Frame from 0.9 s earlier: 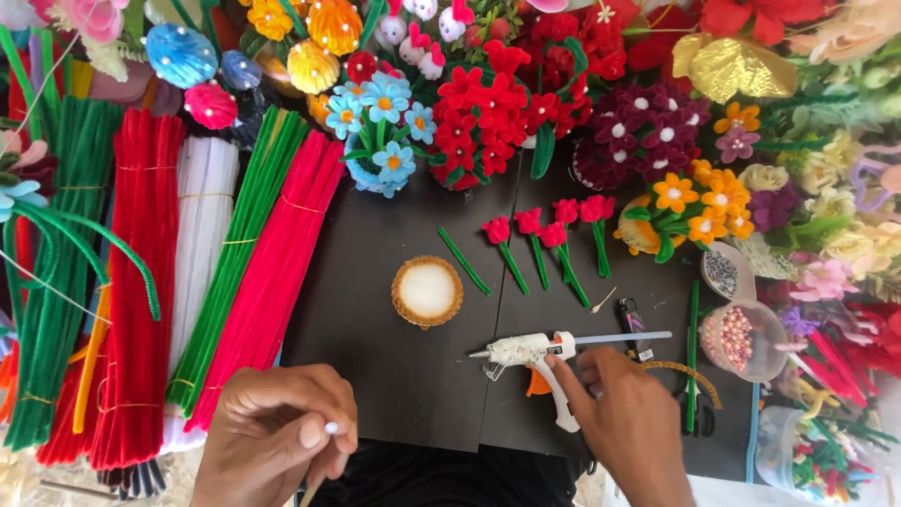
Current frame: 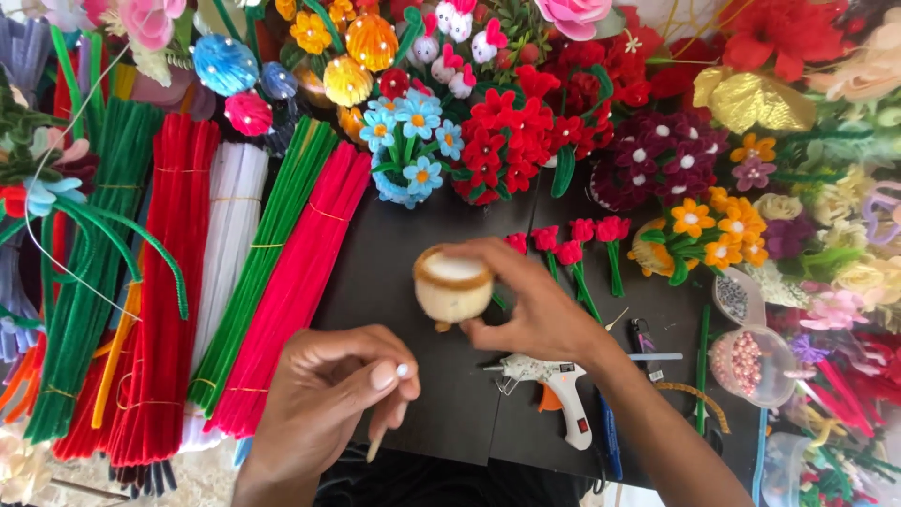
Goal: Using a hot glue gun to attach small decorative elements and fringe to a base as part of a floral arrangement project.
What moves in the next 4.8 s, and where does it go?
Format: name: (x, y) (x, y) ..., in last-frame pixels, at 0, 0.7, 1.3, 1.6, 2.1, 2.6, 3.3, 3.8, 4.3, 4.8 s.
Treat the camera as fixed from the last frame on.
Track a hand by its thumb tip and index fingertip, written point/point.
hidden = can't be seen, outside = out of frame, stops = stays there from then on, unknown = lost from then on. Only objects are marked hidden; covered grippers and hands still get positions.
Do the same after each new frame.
cream pipe-cleaner pot with brown rim: (453, 287) (604, 310) (580, 305) (581, 304) (579, 304) (581, 304) (582, 308) (589, 315) (565, 279) (565, 278)
small googly eye: (403, 370) (552, 305) hidden hidden hidden hidden (555, 309) (567, 316) (542, 287) (544, 290)
thin wooden stick: (376, 442) (523, 351) hidden hidden hidden hidden hidden hidden hidden hidden
left hand: (397, 368)/(408, 387) (546, 312)/(553, 304) (554, 323)/(560, 315) (547, 319)/(559, 315) (546, 315)/(558, 309) (551, 317)/(558, 310) (556, 326)/(542, 294) (549, 248)/(583, 236) (529, 223)/(564, 219) (529, 228)/(561, 222)
right hand: (469, 325)/(444, 255) (571, 335)/(591, 254) (564, 333)/(572, 260) (562, 338)/(573, 259) (560, 340)/(574, 259) (559, 333)/(573, 261) (566, 331)/(576, 260) (561, 328)/(588, 245) (589, 304)/(593, 248) (573, 291)/(579, 247)

